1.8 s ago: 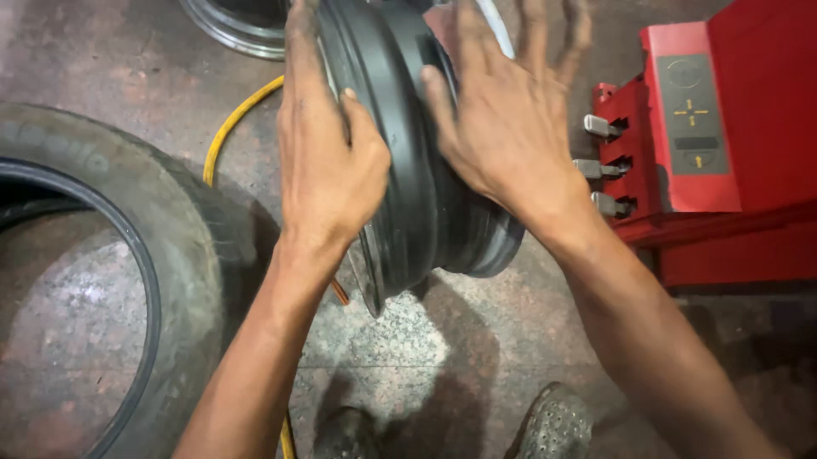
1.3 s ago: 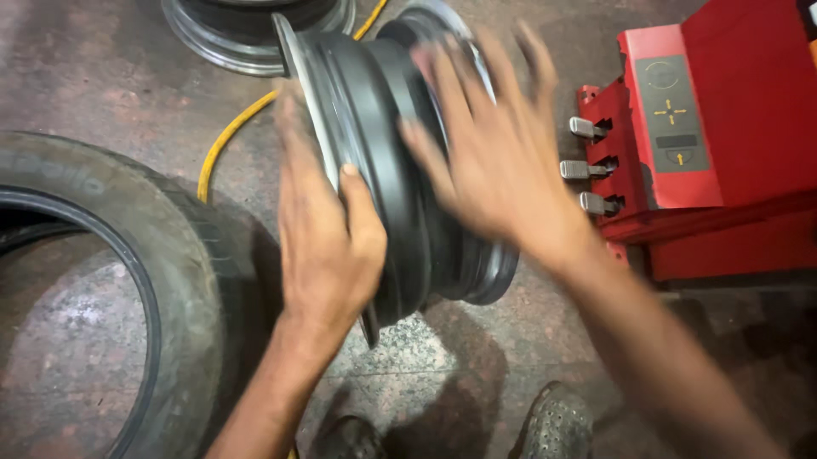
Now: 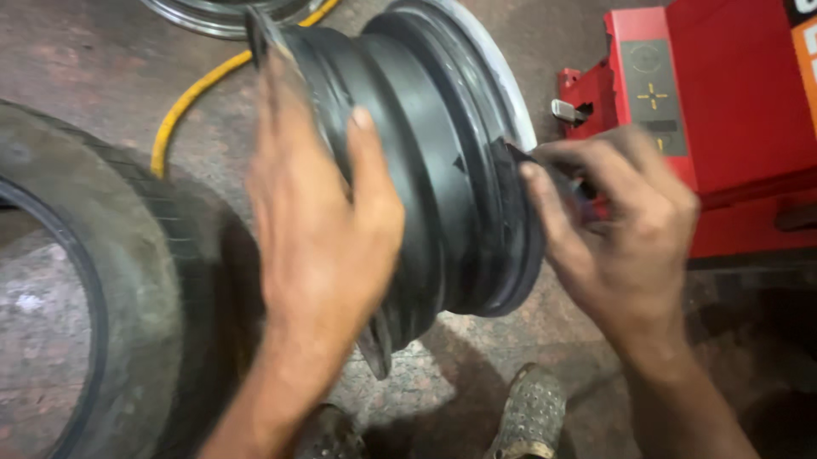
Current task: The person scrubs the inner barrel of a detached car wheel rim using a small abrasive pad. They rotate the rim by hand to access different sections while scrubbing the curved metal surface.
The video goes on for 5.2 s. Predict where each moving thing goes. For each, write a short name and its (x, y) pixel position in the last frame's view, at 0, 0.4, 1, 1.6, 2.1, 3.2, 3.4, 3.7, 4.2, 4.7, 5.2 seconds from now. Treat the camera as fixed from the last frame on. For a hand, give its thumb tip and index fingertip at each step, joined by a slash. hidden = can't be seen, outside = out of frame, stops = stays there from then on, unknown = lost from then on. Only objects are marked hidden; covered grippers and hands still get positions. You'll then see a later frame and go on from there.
dark grey steel wheel rim: (408, 172) (408, 178) (410, 161) (411, 188) (412, 124) (394, 132) (404, 154) (408, 146) (401, 102) (393, 127) (408, 140)
reddish and blue abrasive pad: (546, 176) (453, 22) (532, 167) (539, 229) (523, 181) (433, 25) (470, 141) (472, 99) (469, 186) (459, 87) (446, 20)
left hand: (348, 129)/(273, 65) (338, 123)/(264, 46) (343, 133)/(276, 59) (351, 101)/(349, 94) (366, 147)/(336, 90) (336, 129)/(272, 51) (343, 122)/(281, 46) (343, 80)/(283, 0) (348, 98)/(309, 32) (345, 109)/(280, 31) (363, 177)/(296, 98)
right hand: (525, 168)/(538, 152) (464, 34)/(502, 20) (508, 124)/(546, 135) (538, 213)/(561, 206) (512, 160)/(532, 160) (448, 95)/(461, 28) (459, 172)/(472, 101) (469, 151)/(479, 91) (455, 209)/(480, 163) (466, 129)/(461, 65) (467, 79)/(449, 22)

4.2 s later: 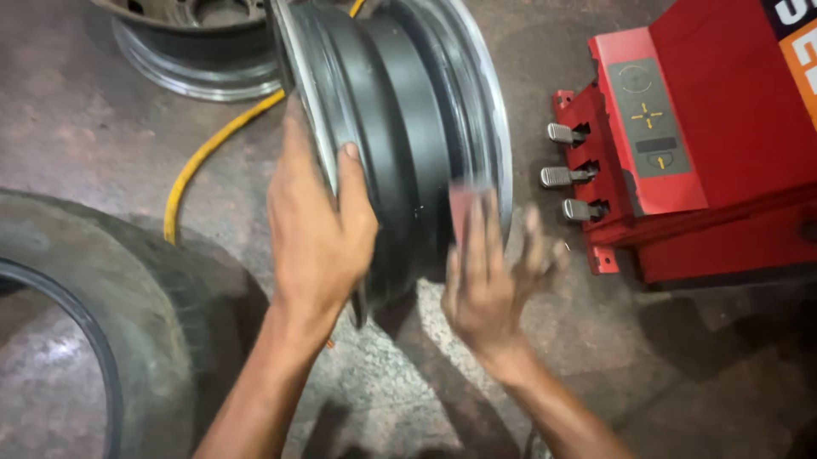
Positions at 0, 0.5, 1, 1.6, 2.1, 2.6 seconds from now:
dark grey steel wheel rim: (396, 140) (390, 162) (405, 174) (423, 210) (418, 191) (415, 197)
reddish and blue abrasive pad: (468, 210) (451, 120) (433, 62) (507, 203) (476, 113) (486, 172)
left hand: (346, 141)/(308, 85) (345, 150)/(282, 86) (365, 211)/(299, 144) (372, 155)/(311, 107) (357, 106)/(329, 68) (353, 105)/(318, 53)
right hand: (457, 233)/(478, 188) (460, 158)/(451, 101) (457, 113)/(436, 64) (501, 218)/(507, 163) (499, 184)/(498, 132) (502, 205)/(497, 143)

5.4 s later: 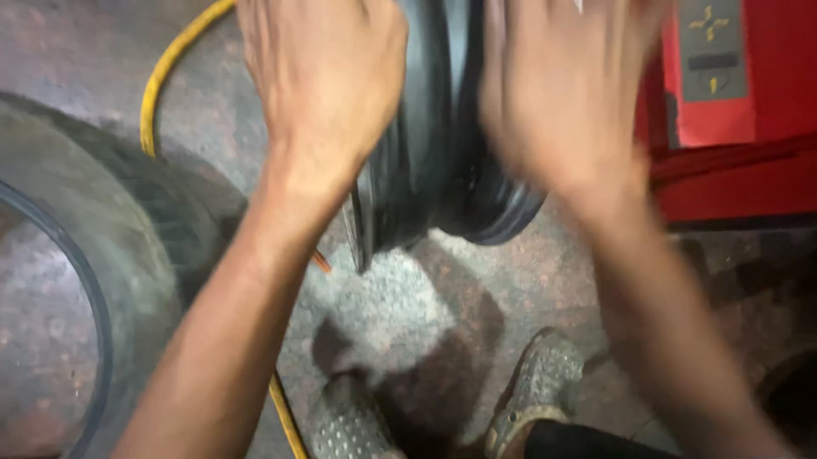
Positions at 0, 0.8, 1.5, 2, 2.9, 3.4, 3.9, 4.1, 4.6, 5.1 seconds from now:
dark grey steel wheel rim: (434, 96) (422, 87) (448, 104) (447, 135) (432, 86) (434, 76) (443, 104) (450, 129) (439, 121) (477, 177)
reddish and blue abrasive pad: hidden outside outside (537, 139) outside outside (524, 55) outside (513, 37) (574, 115)
left hand: outside (355, 50)/outside (390, 148)/(333, 49) outside (382, 87)/(328, 5) (394, 133)/(340, 57) (406, 206)/(356, 144) (419, 221)/(366, 155) (409, 145)/(334, 54) (426, 75)/(397, 65)
right hand: (509, 50)/outside (495, 35)/outside outside (530, 189)/(555, 130) (509, 0)/outside (523, 41)/outside (541, 72)/(528, 25) outside (528, 62)/(519, 25) (591, 165)/(591, 102)

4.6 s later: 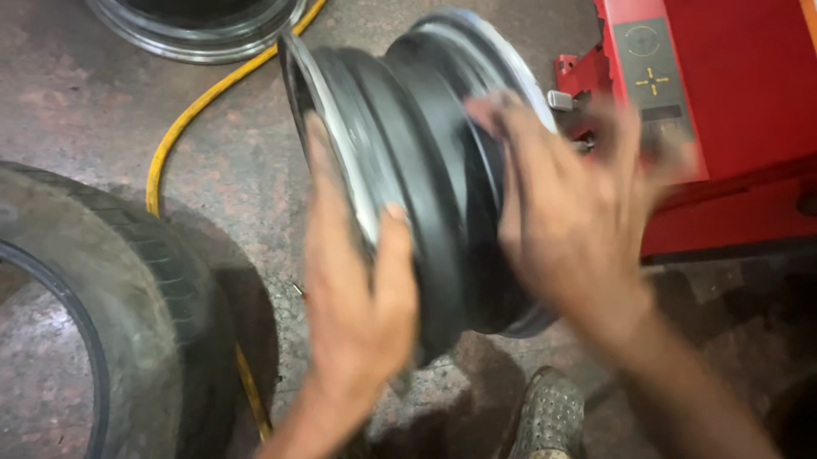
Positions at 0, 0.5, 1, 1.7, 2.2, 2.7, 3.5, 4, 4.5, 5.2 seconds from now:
dark grey steel wheel rim: (421, 191) (462, 233) (417, 152) (415, 168) (429, 177) (428, 166) (413, 150) (427, 156) stops
reddish and blue abrasive pad: (488, 112) (547, 181) (503, 164) (449, 45) (514, 127) (507, 192) (559, 103) (509, 21) (513, 10) (514, 29)
left hand: (394, 216)/(321, 133) (408, 146)/(382, 129) (352, 92)/(343, 61) (387, 150)/(326, 98) (418, 181)/(331, 111) (355, 66)/(286, 2) (373, 82)/(278, 40) (365, 78)/(302, 9) (377, 105)/(307, 39) (379, 135)/(304, 61)
right hand: (503, 133)/(492, 102) (567, 225)/(562, 172) (505, 211)/(515, 159) (500, 109)/(461, 62) (542, 164)/(519, 112) (535, 198)/(535, 171) (535, 88)/(556, 75) (507, 53)/(531, 24) (513, 48)/(529, 21) (519, 51)/(552, 11)

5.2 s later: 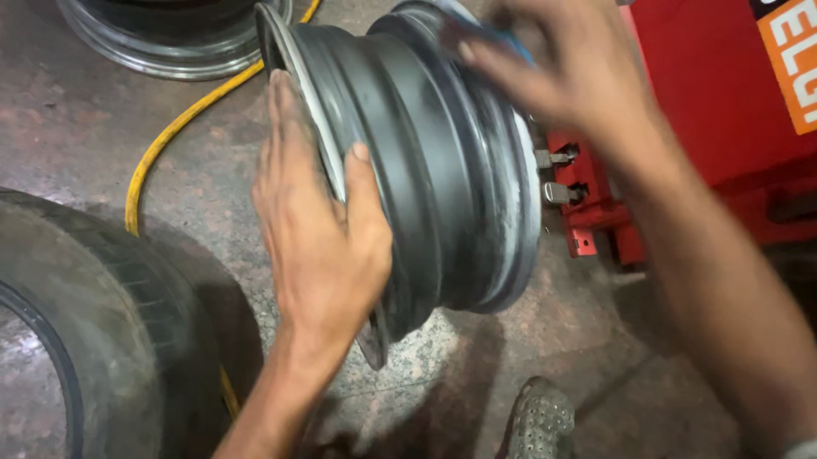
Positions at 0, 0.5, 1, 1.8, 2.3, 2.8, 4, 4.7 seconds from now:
dark grey steel wheel rim: (402, 172) (407, 185) (418, 197) (405, 146) (406, 143) (397, 148) (411, 161) (403, 158)
reddish and blue abrasive pad: (485, 42) (468, 21) (519, 40) (535, 208) (542, 181) (541, 154) (536, 116) (541, 151)
left hand: (355, 149)/(276, 78) (362, 193)/(287, 125) (384, 228)/(309, 156) (351, 117)/(266, 41) (321, 50)/(256, 6) (334, 76)/(259, 26) (362, 164)/(293, 97) (351, 142)/(286, 72)
right hand: (491, 63)/(520, 24) (468, 41)/(497, 2) (500, 47)/(512, 17) (521, 201)/(540, 188) (508, 127)/(552, 109) (508, 105)/(545, 100) (506, 75)/(538, 71) (511, 123)/(550, 105)

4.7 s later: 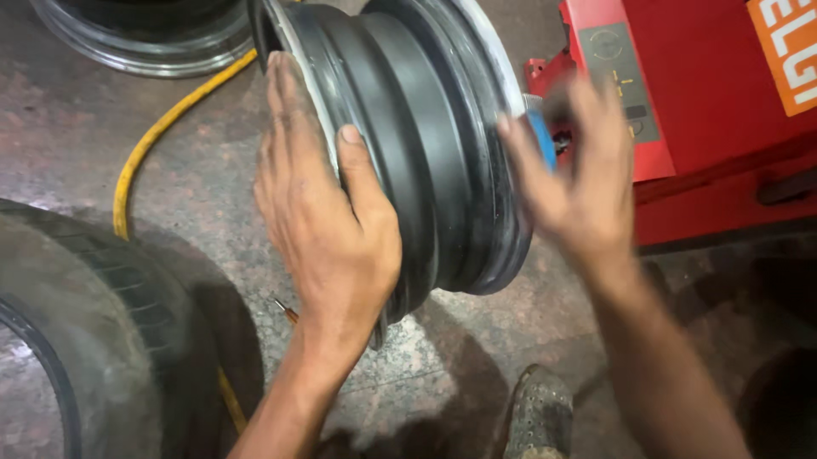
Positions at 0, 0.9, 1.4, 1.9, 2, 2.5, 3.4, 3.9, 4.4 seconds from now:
dark grey steel wheel rim: (398, 153) (394, 144) (399, 156) (418, 183) (420, 189) (410, 151) (396, 130) (406, 132) (416, 140)
reddish and blue abrasive pad: (534, 143) (496, 38) (470, 2) (490, 33) (558, 160) (530, 241) (488, 11) (505, 26) (523, 40)
left hand: (346, 139)/(280, 70) (321, 71)/(285, 32) (353, 141)/(287, 87) (399, 213)/(330, 150) (374, 139)/(307, 97) (356, 107)/(312, 48) (359, 130)/(297, 74) (370, 173)/(312, 115) (378, 179)/(326, 117)
right hand: (504, 116)/(541, 98) (473, 41)/(513, 34) (459, 23)/outside (468, 42)/(501, 23) (529, 133)/(560, 132) (512, 221)/(540, 230) (464, 11)/outside unknown

